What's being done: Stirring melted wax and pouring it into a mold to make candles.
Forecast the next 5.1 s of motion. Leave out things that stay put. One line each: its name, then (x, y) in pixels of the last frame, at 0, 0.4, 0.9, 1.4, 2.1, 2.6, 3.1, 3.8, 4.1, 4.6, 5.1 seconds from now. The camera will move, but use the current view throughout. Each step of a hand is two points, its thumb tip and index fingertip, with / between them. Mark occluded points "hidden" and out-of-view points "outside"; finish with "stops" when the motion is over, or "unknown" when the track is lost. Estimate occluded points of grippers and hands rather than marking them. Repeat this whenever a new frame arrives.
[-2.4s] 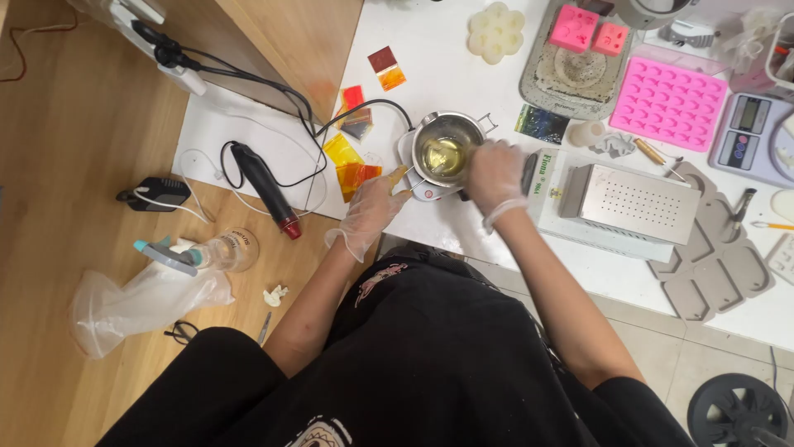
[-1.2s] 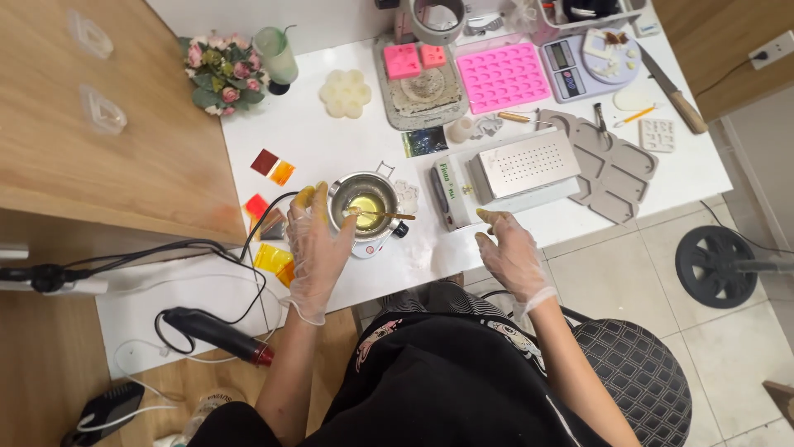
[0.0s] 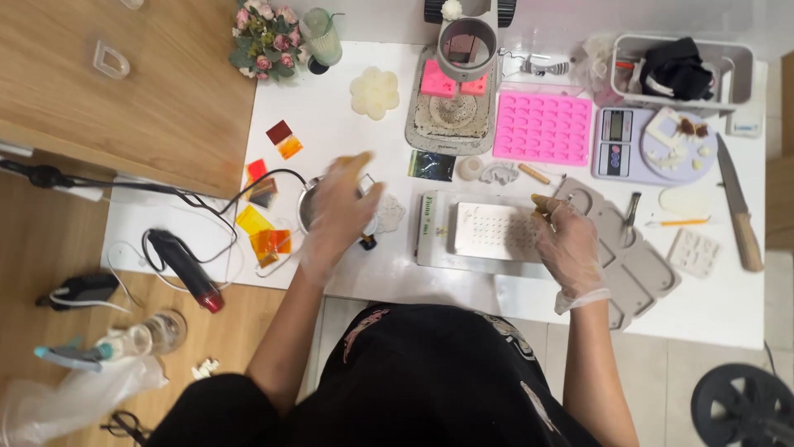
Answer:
thin metal stirring spoon: (356, 227) (356, 227) (356, 227) (356, 227) (356, 227) (356, 227) (356, 227) (404, 219) (407, 214) (397, 212) (383, 214)
translucent white cylindrical candle mold: (469, 168) (461, 176) (480, 164) (514, 230) (509, 222) (544, 240) stops
left hand: (382, 187)/(371, 155) (467, 192)/(458, 163) (483, 185)/(478, 154) (527, 254)/(511, 215) (501, 225)/(493, 221) (495, 230)/(491, 223) (358, 274)/(355, 266) (353, 346)/(350, 339) (356, 343)/(355, 334) (357, 330)/(353, 323) (351, 324)/(348, 315)
right hand: (534, 223)/(534, 206) (558, 230)/(556, 216) (562, 242)/(556, 224) (535, 251)/(533, 216) (531, 221)/(535, 213) (543, 228)/(539, 221) (436, 239)/(453, 218) (407, 210)/(407, 200) (420, 203)/(412, 200) (396, 211)/(406, 200) (397, 200)/(404, 188)

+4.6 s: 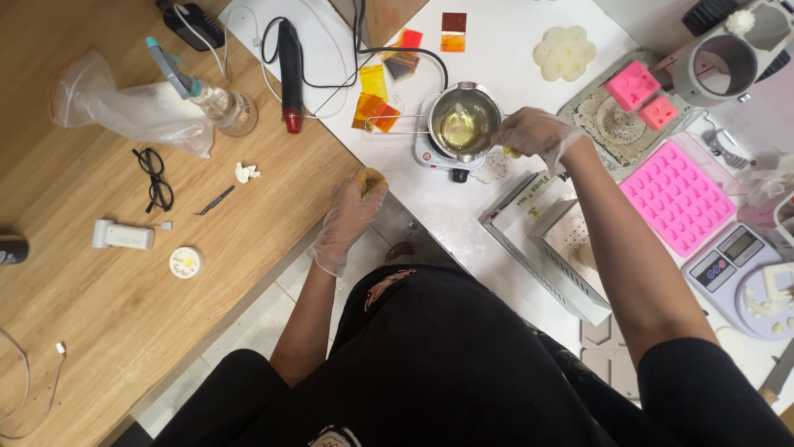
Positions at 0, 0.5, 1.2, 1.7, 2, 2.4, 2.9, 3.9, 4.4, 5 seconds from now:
small steel melting pot: (465, 122) (465, 122) (465, 122) (465, 122) (465, 122) (465, 122) (465, 122) (465, 122) (447, 85) (448, 74)
thin metal stirring spoon: (489, 138) (475, 130) (483, 118) (481, 122) (482, 117) (479, 123) (483, 117) (486, 121) (473, 74) (457, 92)
left hand: (384, 188)/(383, 184) (379, 185)/(378, 179) (359, 218)/(320, 176) (360, 220)/(320, 176) (359, 219)/(320, 175) (360, 219)/(321, 174) (359, 219)/(321, 174) (355, 193)/(305, 157) (405, 115)/(395, 94) (408, 103)/(392, 117)
right hand: (487, 137)/(497, 140) (495, 131)/(506, 129) (511, 133)/(506, 125) (504, 129)/(503, 122) (501, 125)/(500, 120) (491, 131)/(492, 127) (499, 126)/(496, 127) (506, 126)/(503, 128) (518, 109)/(512, 105) (474, 145)/(478, 145)

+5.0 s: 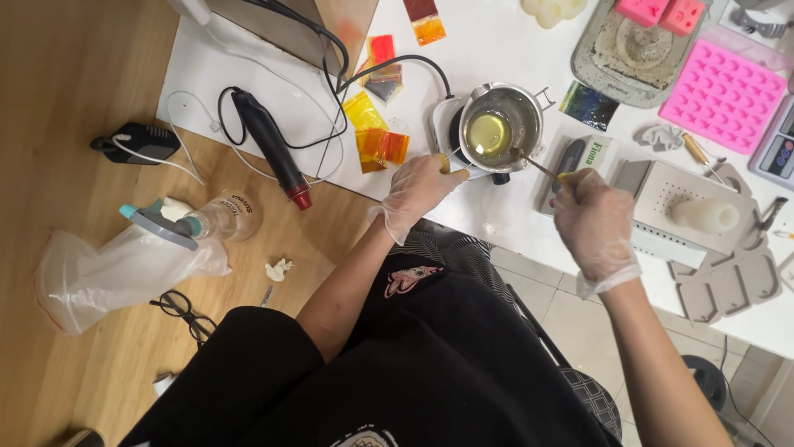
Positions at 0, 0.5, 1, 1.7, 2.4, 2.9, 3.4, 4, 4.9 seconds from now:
thin metal stirring spoon: (538, 165) (534, 176) (534, 177) (539, 148) (527, 177) (520, 173) (525, 178) stops
left hand: (470, 175)/(447, 184) (466, 175)/(446, 186) (463, 175)/(445, 185) (462, 173)/(444, 184) (457, 185)/(440, 185) stops
right hand: (559, 194)/(560, 188) (544, 193)/(547, 193) (555, 200)/(550, 195) (553, 168)/(561, 160) (535, 194)/(536, 182) (531, 190)/(534, 186) (547, 199)/(544, 192) (536, 204)/(536, 196) (546, 199)/(543, 190)

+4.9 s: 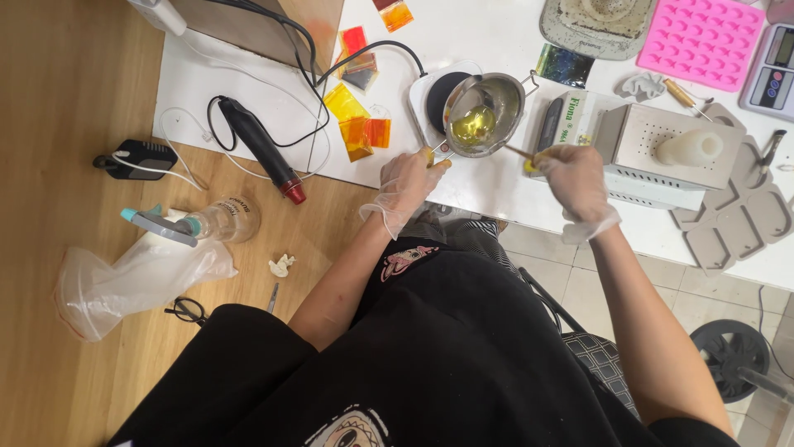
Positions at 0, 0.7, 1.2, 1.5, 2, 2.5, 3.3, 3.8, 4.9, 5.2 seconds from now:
thin metal stirring spoon: (514, 150) (512, 149) (506, 152) (505, 150) (508, 139) (510, 141) (503, 152) (502, 154) (495, 158) (495, 155)
right hand: (537, 166)/(534, 158) (536, 155)/(532, 159) (526, 161)/(523, 163) (529, 156)/(526, 161) (530, 148)/(523, 148) (536, 160)/(535, 151) (523, 173)/(516, 168) (517, 172)/(513, 167) (506, 174)/(505, 171) (513, 176)/(512, 169)

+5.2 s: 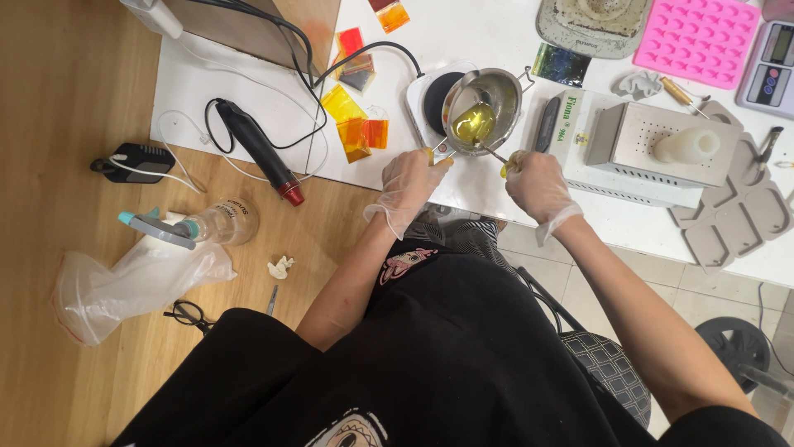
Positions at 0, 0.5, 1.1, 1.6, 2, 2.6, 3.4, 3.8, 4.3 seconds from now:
thin metal stirring spoon: (493, 153) (503, 149) (498, 126) (499, 144) (503, 141) (493, 150) (493, 139) (491, 140) (484, 145)
right hand: (511, 174)/(509, 166) (518, 169)/(515, 163) (521, 148)/(518, 135) (520, 160)/(516, 154) (530, 157)/(513, 153) (517, 172)/(517, 165) (514, 164)/(513, 157) (511, 164)/(508, 152) (501, 162)/(492, 152)

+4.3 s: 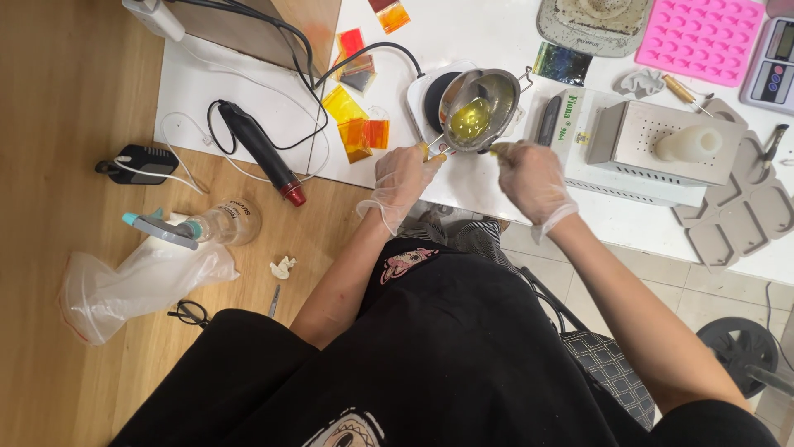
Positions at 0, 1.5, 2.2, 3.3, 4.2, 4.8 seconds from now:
thin metal stirring spoon: (485, 147) (499, 142) (518, 96) (521, 100) (491, 144) (511, 84)
right hand: (501, 163)/(493, 153) (526, 161)/(522, 159) (541, 106)/(544, 102) (551, 110)/(556, 112) (506, 170)/(512, 165) (525, 88)/(534, 89)

